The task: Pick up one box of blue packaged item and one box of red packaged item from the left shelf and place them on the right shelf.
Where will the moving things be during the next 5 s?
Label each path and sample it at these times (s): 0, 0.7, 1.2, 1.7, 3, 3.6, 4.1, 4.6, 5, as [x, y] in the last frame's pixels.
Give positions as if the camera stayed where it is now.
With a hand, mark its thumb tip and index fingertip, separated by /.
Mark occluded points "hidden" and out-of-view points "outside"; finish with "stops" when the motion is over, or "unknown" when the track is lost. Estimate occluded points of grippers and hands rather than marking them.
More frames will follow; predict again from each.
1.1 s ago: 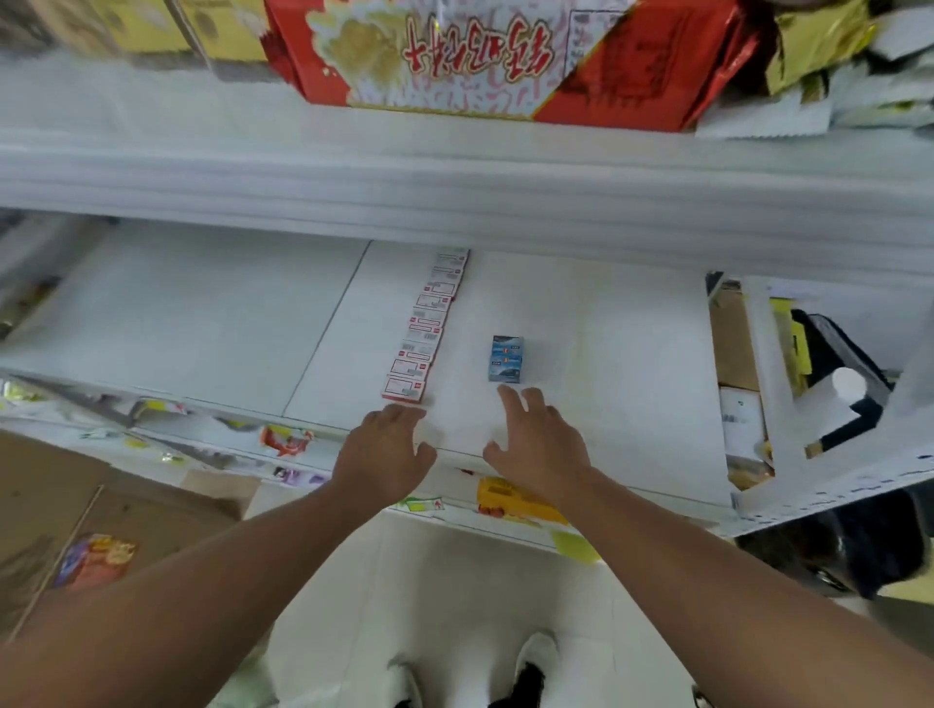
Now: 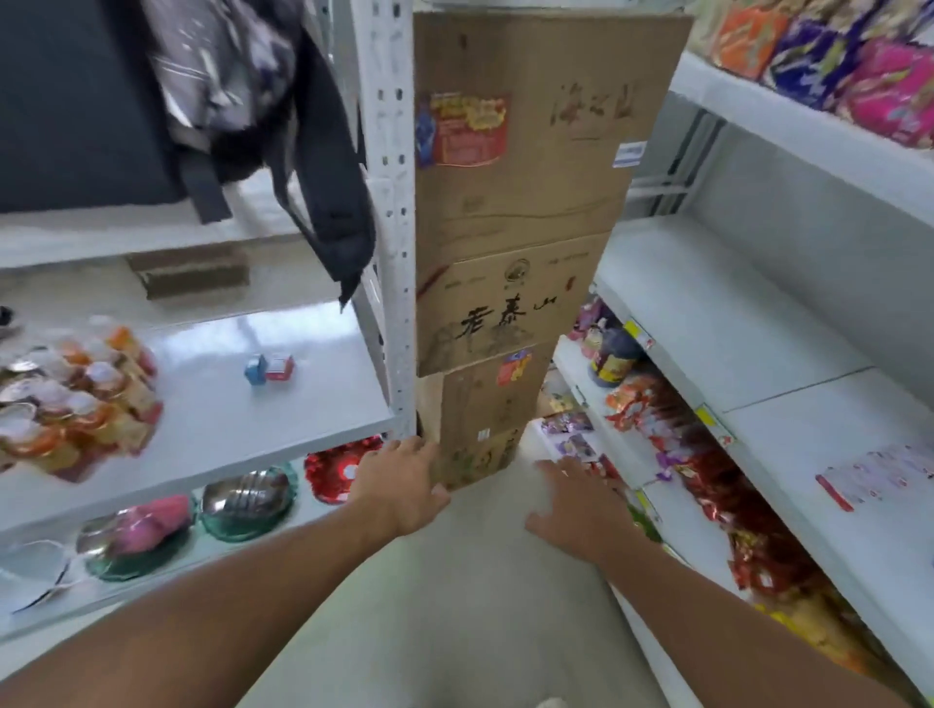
small blue box: [255, 371] [255, 371] [255, 371] [255, 371] [199, 356] [227, 410] [358, 464] [659, 544] [810, 616]
small red and white box: [279, 366] [279, 366] [279, 366] [279, 366] [272, 358] [294, 418] [439, 502] [733, 632] outside
left hand: [447, 487]/[435, 451] [281, 490]/[262, 462] [249, 458]/[235, 423] [227, 399]/[223, 371] [208, 366]/[197, 339] [239, 426]/[234, 388] [365, 486]/[377, 442] [661, 575]/[682, 520] [800, 641]/[821, 596]
right hand: [520, 511]/[536, 460] [376, 472]/[376, 433] [328, 434]/[318, 401] [299, 423]/[302, 391] [280, 362]/[273, 351] [290, 431]/[299, 410] [434, 515]/[447, 495] [741, 652]/[751, 627] outside

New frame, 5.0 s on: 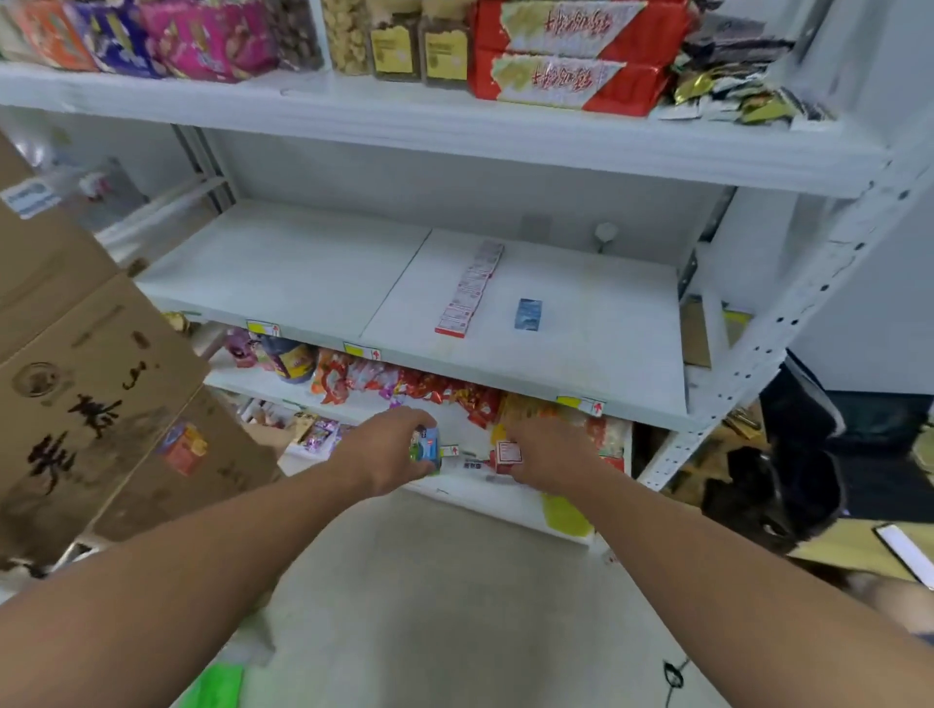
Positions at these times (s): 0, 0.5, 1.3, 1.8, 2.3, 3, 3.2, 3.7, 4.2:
small blue box: [425, 445] [477, 355] [521, 333] [519, 329] [519, 329] [529, 330] [529, 327] [524, 323] [527, 314]
small red and white box: [506, 457] [545, 397] [550, 360] [520, 365] [515, 352] [519, 349] [519, 349] [522, 338] [525, 328]
left hand: [436, 463]/[433, 421] [487, 380]/[483, 352] [524, 356]/[507, 334] [493, 355]/[497, 343] [489, 354]/[495, 342] [514, 358]/[508, 330] [504, 352]/[502, 325] [510, 307]/[528, 319] [518, 304]/[531, 315]
right hand: [514, 466]/[515, 450] [544, 407]/[550, 396] [550, 364]/[554, 353] [522, 369]/[525, 355] [511, 355]/[530, 338] [528, 343]/[534, 337] [530, 333]/[533, 329] [541, 319]/[527, 321] [542, 308]/[530, 312]

